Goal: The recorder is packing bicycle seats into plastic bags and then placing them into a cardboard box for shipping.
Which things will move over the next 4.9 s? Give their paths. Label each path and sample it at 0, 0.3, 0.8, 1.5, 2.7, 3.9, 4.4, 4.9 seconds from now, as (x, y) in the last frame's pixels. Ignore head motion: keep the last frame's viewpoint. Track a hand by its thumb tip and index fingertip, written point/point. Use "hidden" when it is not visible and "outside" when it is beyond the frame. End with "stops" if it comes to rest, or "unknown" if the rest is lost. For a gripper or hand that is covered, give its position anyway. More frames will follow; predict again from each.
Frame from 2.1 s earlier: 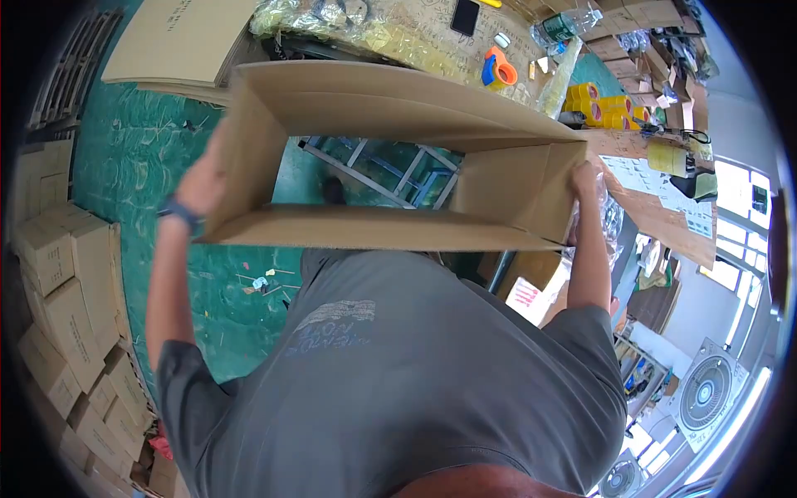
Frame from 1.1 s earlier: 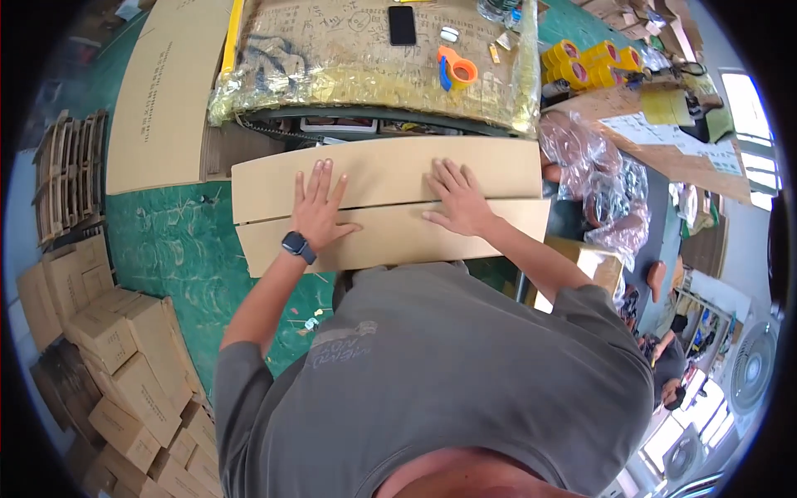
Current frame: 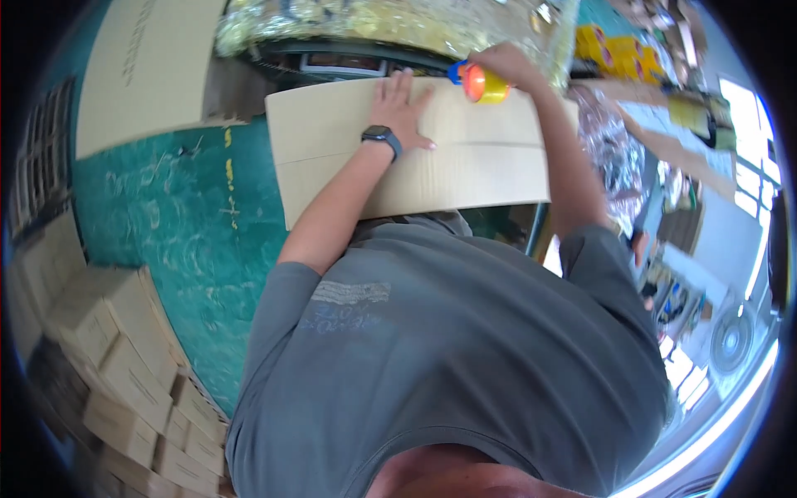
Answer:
long cardboard box: (417, 147) (425, 143) (458, 154) (418, 137) (491, 150) (459, 149) (453, 147) (434, 131)
orange and blue tape dispenser: (479, 82) (461, 248) (513, 231) (360, 164) (602, 154) (574, 144) (550, 139) (548, 52)
left hand: (432, 146)/(435, 89) (427, 137)/(429, 81) (450, 170)/(441, 147) (241, 164)/(236, 158) (498, 125)/(469, 111) (419, 129)/(380, 133) (407, 135)/(368, 139) (301, 133)/(257, 154)
right hand: (468, 68)/(475, 66) (461, 245)/(469, 230) (513, 244)/(517, 222) (382, 186)/(359, 167) (607, 167)/(598, 154) (586, 157)/(578, 142) (550, 148)/(546, 137) (568, 95)/(577, 86)

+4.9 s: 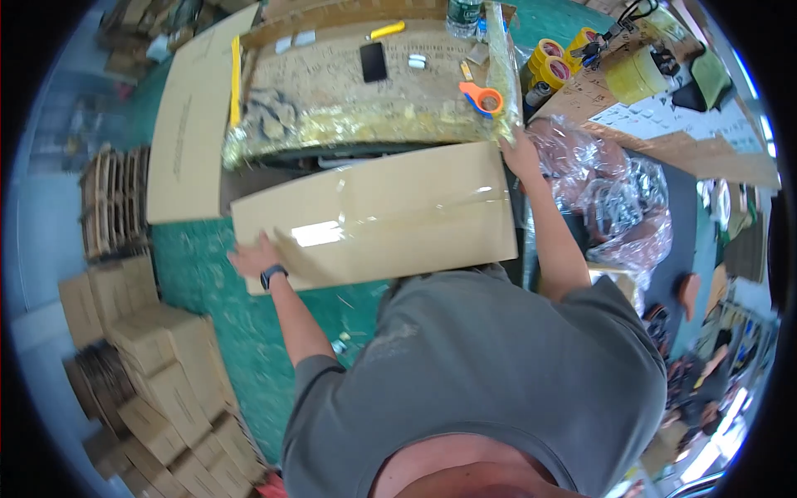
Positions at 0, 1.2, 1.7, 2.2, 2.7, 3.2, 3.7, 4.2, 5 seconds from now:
long cardboard box: (374, 214) (400, 194) (399, 213) stops
bagged brown bicycle seat: hidden (637, 259) (634, 241) (645, 187) (423, 194) (337, 207) (326, 197) (346, 195) (346, 195)
bagged brown bicycle seat: hidden (614, 200) (614, 200) (614, 200) (602, 198) (388, 201) (358, 201) (376, 198) (376, 198)
bagged brown bicycle seat: hidden (565, 181) (565, 181) (565, 181) (565, 181) (565, 181) (565, 181) (565, 181) (583, 204)
left hand: (259, 230)/(235, 245) (267, 235)/(290, 222) (501, 252)/(499, 240) (624, 235)/(616, 196) (427, 249)/(413, 224) (349, 224)/(331, 218) (352, 216)/(351, 201) (537, 170)/(529, 161) (573, 189)/(566, 191)
right hand: (501, 137)/(516, 121) (563, 243)/(556, 238) (611, 217)/(611, 255) (618, 252)/(641, 231) (606, 231)/(615, 229) (396, 197)/(406, 192) (379, 180)/(377, 175) (560, 179)/(553, 195) (587, 232)/(600, 211)

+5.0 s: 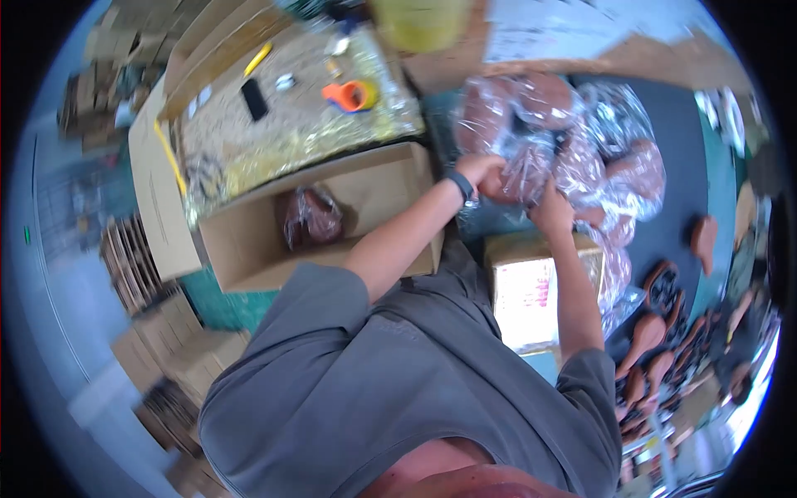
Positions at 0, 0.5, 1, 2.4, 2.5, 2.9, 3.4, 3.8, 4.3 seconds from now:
bagged brown bicycle seat: (517, 174) (372, 200) (336, 212) hidden hidden (346, 200) (346, 200) hidden hidden
bagged brown bicycle seat: (577, 164) (379, 238) (355, 208) (387, 201) (387, 201) (387, 201) (387, 201) hidden hidden
bagged brown bicycle seat: (483, 116) (483, 116) (483, 116) (348, 214) (352, 215) (415, 184) (427, 197) hidden hidden
bagged brown bicycle seat: (543, 100) hidden hidden (562, 160) (517, 150) (489, 163) (500, 171) (477, 182) (477, 182)
left hand: (494, 160)/(489, 164) (364, 237)/(362, 233) (351, 228)/(357, 215) (359, 268)/(340, 235) (348, 263)/(341, 241) (423, 215)/(412, 201) (403, 222)/(411, 219) (351, 264)/(354, 246) (393, 416)/(400, 425)
right hand: (534, 205)/(551, 173) (405, 249)/(399, 224) (363, 199)/(359, 191) (533, 146)/(544, 128) (500, 182)/(491, 162) (490, 197)/(525, 162) (475, 205)/(506, 195) (432, 409)/(440, 410) (371, 458)/(374, 462)

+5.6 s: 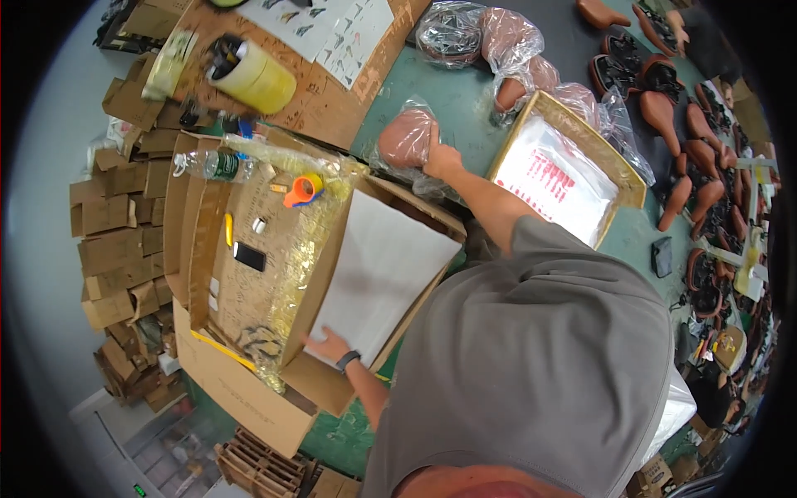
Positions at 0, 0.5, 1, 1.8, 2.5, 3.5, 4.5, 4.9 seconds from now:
bagged brown bicycle seat: (408, 139) (333, 261) (348, 416) (365, 325) (350, 306) hidden (355, 331) (355, 331)
bagged brown bicycle seat: (511, 40) (508, 30) (501, 10) (365, 304) stops
bagged brown bicycle seat: (526, 85) (526, 85) (526, 85) (526, 85) (525, 69) (352, 306) (380, 297) (375, 284)
bagged brown bicycle seat: (451, 35) (451, 35) (451, 35) (451, 35) (451, 35) (439, 55) (390, 272) (389, 260)
bagged brown bicycle seat: (575, 103) (575, 103) (575, 103) (575, 103) (575, 103) (575, 103) (575, 103) (522, 83)
left hand: (325, 324)/(305, 329) (398, 259)/(389, 235) (372, 395)/(359, 394) (352, 326)/(349, 319) (368, 280)/(346, 267) (394, 316)/(376, 312) (402, 331)/(395, 313) (425, 247)/(411, 225)
right hand: (424, 169)/(440, 129) (477, 41)/(505, 19) (516, 38)/(515, 35) (379, 314)/(375, 309) (507, 83)/(538, 74) (441, 53)/(422, 48) (371, 275)/(361, 266) (504, 102)/(489, 75)

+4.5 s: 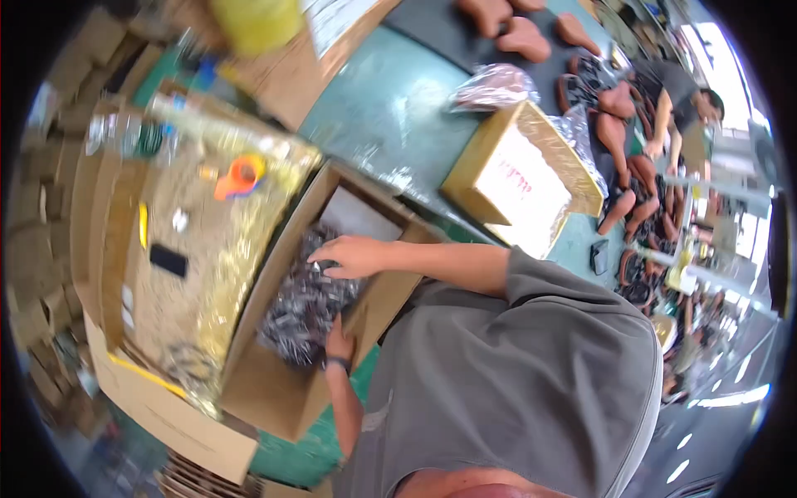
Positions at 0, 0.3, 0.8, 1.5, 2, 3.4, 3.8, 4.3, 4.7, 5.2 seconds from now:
bagged brown bicycle seat: (318, 293) (311, 276) (311, 276) (311, 276) (311, 276) (311, 276) (311, 276) hidden hidden hidden
bagged brown bicycle seat: (496, 90) (520, 82) (511, 66) (309, 317) (360, 216) (349, 220) (349, 220) hidden hidden hidden
bagged brown bicycle seat: (575, 139) (575, 139) (575, 139) (551, 60) (417, 138) (264, 326) (264, 327) hidden hidden hidden
brown bicycle seat: (613, 139) (613, 139) (613, 139) (613, 139) (613, 139) (613, 139) (613, 139) (618, 138) (603, 158) (562, 256)
left hand: (348, 332)/(338, 311) (410, 244)/(397, 216) (499, 87)/(492, 92) (357, 325)/(331, 311) (365, 219)/(368, 208) (302, 322)/(292, 321) (268, 321)/(263, 340) (519, 153)/(506, 119) (517, 139)/(505, 109) (532, 224)/(526, 218)
right hand: (331, 273)/(316, 261) (496, 95)/(488, 65) (553, 141)/(555, 106) (553, 92)/(569, 85) (426, 144)/(430, 133) (416, 249)/(403, 225) (533, 194)/(531, 171) (628, 163)/(644, 160) (611, 177)/(603, 174) (563, 280)/(555, 284)

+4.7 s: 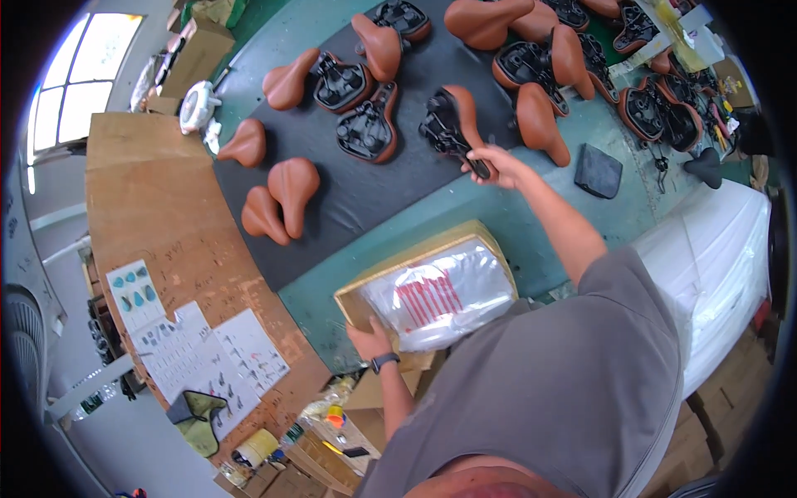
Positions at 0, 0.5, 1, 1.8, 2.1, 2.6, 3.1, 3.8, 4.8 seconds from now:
brown bicycle seat: (453, 124) (545, 255) (544, 274) (446, 292) (454, 264) (382, 270) (357, 365) stops
clear plastic bag: hidden (447, 279) (445, 264) (401, 304) (419, 304) (350, 298) (358, 369) stops
brown bicycle seat: (540, 122) (540, 122) (540, 122) (540, 122) (540, 122) (540, 122) (544, 152) (572, 152) (430, 84)
left hand: (374, 317)/(347, 320) (491, 271)/(483, 272) (455, 273)/(460, 271) (381, 321)/(390, 311) (363, 327)/(370, 324) (270, 366)/(264, 356) (386, 312)/(384, 305) (475, 265)/(477, 263) (473, 272)/(473, 274)
right hand: (471, 153)/(466, 157) (559, 290)/(557, 298) (532, 322)/(533, 302) (463, 378)/(447, 358) (468, 353)/(445, 325) (499, 199)/(514, 163) (542, 178)/(535, 178) (595, 158)/(573, 169) (445, 82)/(450, 79)

